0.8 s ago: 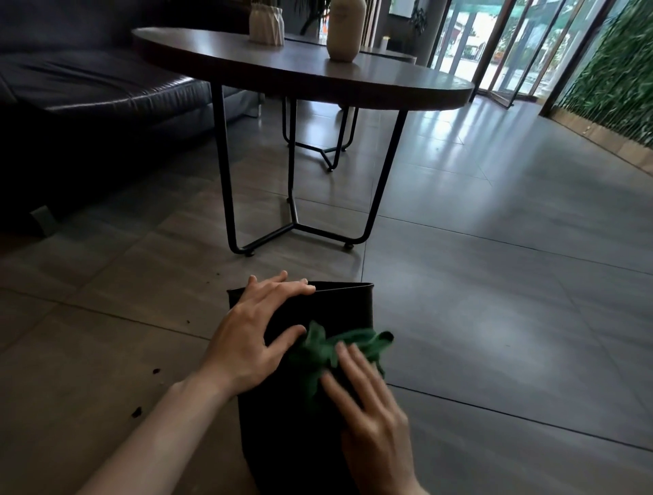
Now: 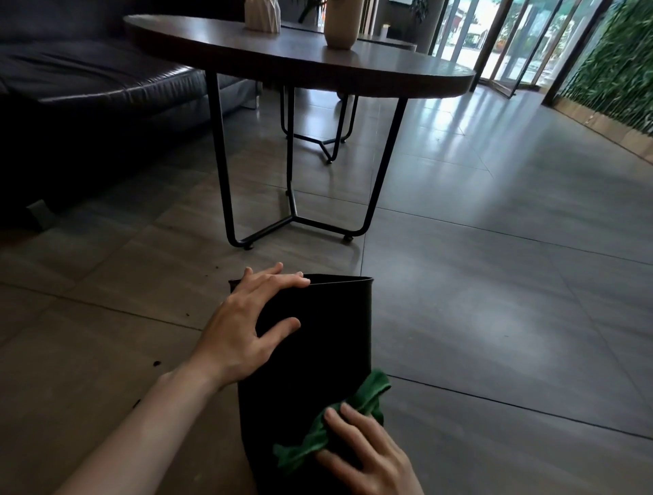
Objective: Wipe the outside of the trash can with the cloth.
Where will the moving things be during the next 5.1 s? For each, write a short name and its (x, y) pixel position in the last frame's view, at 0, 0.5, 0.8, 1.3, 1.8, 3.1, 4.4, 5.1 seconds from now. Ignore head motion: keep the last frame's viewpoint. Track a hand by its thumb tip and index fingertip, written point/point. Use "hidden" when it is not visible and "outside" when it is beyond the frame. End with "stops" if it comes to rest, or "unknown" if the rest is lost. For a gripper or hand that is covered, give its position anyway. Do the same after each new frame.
black trash can: (304, 380) (305, 378) (311, 383) (311, 385) (306, 385) (306, 381) (274, 364) (307, 316)
green cloth: (332, 424) (331, 371) (347, 379) (331, 345) (327, 395) (326, 422) (376, 350) (397, 311)
left hand: (298, 320)/(307, 279) (295, 319)/(304, 279) (304, 323)/(313, 282) (304, 325)/(313, 282) (300, 320)/(308, 279) (291, 321)/(300, 282) (211, 315)/(184, 266) (246, 251)/(241, 241)
right hand: (321, 467)/(316, 460) (328, 400)/(327, 392) (362, 396)/(355, 381) (338, 369)/(342, 325) (358, 404)/(339, 370) (321, 452)/(316, 455) (366, 313)/(363, 316) (397, 295)/(396, 283)

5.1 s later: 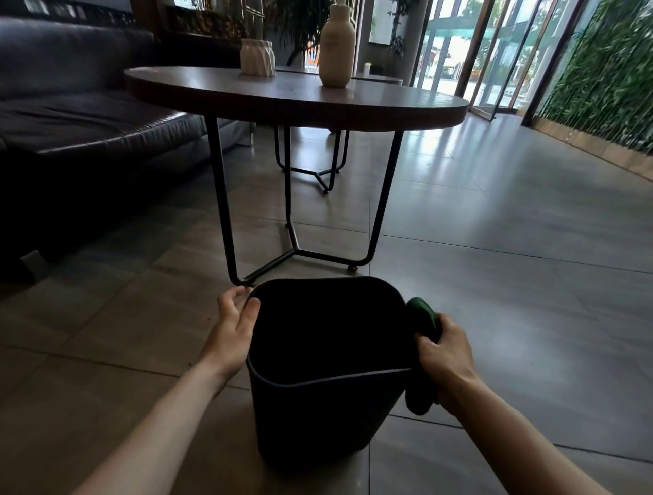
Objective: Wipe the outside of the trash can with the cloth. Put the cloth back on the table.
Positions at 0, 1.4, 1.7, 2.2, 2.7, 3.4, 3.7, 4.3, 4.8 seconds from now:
green cloth: (421, 352) (366, 351) (375, 343) (363, 333) hidden hidden outside outside (397, 63)
left hand: (255, 297)/(248, 286) (389, 365)/(399, 281) (369, 337)/(394, 301) (342, 332)/(360, 315) unknown
right hand: (420, 334)/(417, 320) (372, 344)/(370, 329) (381, 348)/(381, 324) (379, 358)/(360, 321) unknown

